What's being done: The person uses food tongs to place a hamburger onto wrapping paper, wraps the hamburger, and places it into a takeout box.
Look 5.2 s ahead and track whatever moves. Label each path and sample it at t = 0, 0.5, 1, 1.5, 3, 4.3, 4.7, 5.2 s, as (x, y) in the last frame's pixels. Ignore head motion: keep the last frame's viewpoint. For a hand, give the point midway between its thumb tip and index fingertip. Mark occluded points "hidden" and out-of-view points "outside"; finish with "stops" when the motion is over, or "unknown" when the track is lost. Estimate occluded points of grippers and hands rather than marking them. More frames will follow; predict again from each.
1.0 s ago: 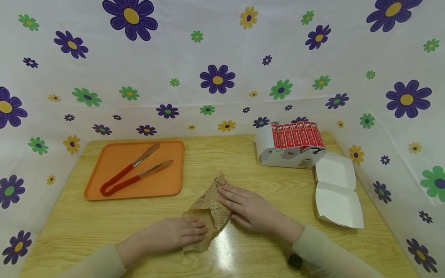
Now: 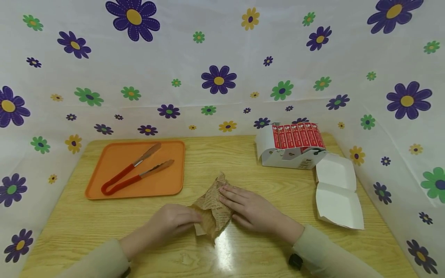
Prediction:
hamburger wrapped in brown printed paper: (213, 210) (213, 209) (211, 211) (211, 211) (217, 206) (221, 205) (219, 201) (220, 201)
left hand: (202, 218) (206, 217) (206, 238) (204, 235) (210, 202) (227, 186) stops
right hand: (227, 205) (227, 205) (226, 205) (227, 205) (227, 205) (232, 203) (220, 214) (228, 215)

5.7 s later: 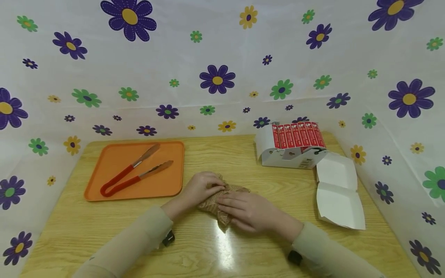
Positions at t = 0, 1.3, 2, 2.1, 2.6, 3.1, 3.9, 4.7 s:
hamburger wrapped in brown printed paper: (218, 203) (224, 203) (227, 204) (226, 204) (229, 200) (229, 200) hidden hidden
left hand: (226, 186) (223, 196) (224, 199) (225, 202) (226, 211) (226, 211) unknown
right hand: (225, 212) (231, 200) (232, 196) (233, 194) (250, 172) (276, 134) (274, 143) (276, 144)

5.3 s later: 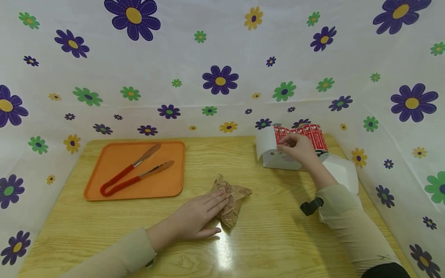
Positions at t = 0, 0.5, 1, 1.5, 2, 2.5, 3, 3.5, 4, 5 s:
red sticker label: (278, 137) (278, 137) (278, 137) (278, 137) (278, 137) (278, 136) (278, 136) (278, 136) (278, 135) (287, 115)
right hand: (278, 146) (281, 145) (278, 147) (279, 147) (278, 147) (279, 145) (279, 147) (281, 144) (284, 139) (300, 115)

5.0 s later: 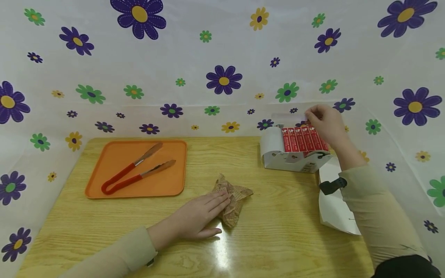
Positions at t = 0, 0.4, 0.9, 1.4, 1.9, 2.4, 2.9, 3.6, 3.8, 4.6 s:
hamburger wrapped in brown printed paper: (232, 201) (232, 200) (232, 201) (230, 202) (230, 202) (230, 203) (228, 203) (221, 202) (219, 202) (215, 198)
red sticker label: (290, 116) (274, 129) (242, 168) (226, 186) (226, 187) (227, 188) (227, 192) (221, 194) (219, 193) (214, 190)
left hand: (227, 213) (228, 214) (228, 214) (228, 214) (228, 214) (228, 214) (228, 213) (218, 211) (216, 211) (211, 207)
right hand: (303, 116) (288, 129) (256, 165) (243, 183) (240, 190) (241, 196) (239, 198) (236, 201) (234, 199) (230, 197)

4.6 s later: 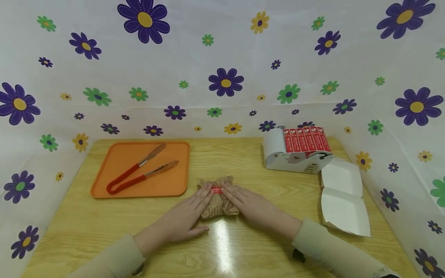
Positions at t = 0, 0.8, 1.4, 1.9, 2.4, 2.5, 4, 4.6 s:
white clamshell takeout box: (343, 195) (343, 195) (343, 195) (343, 195) (343, 195) (343, 195) hidden (310, 165)
right hand: (232, 198) (255, 179) (305, 163) (346, 173) (366, 195) (364, 196) unknown

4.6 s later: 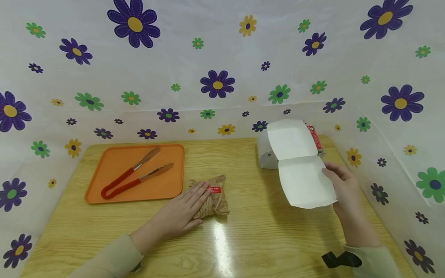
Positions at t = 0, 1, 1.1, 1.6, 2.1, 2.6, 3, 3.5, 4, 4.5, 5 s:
hamburger wrapped in brown printed paper: (211, 197) (210, 197) (209, 197) (210, 198) (207, 198) (206, 198) (206, 199) (205, 195) (236, 188) (247, 199) (240, 202)
red sticker label: (213, 189) (213, 189) (213, 189) (213, 189) (213, 189) (205, 191) (204, 191) (203, 186) (233, 180) (246, 192) (238, 193)
white clamshell takeout box: (300, 162) (250, 182) (248, 183) (245, 180) (245, 180) (245, 180) (245, 180) (245, 180) (245, 180) (245, 181) (237, 182)
left hand: (209, 204) (208, 203) (208, 203) (207, 202) (200, 194) (198, 195) (199, 195) (201, 191) (229, 185) (242, 196) (233, 196)
right hand: (320, 164) (269, 182) (268, 183) (270, 181) (242, 178) (219, 192) (217, 196) (218, 192) (246, 186) (258, 197) (251, 200)

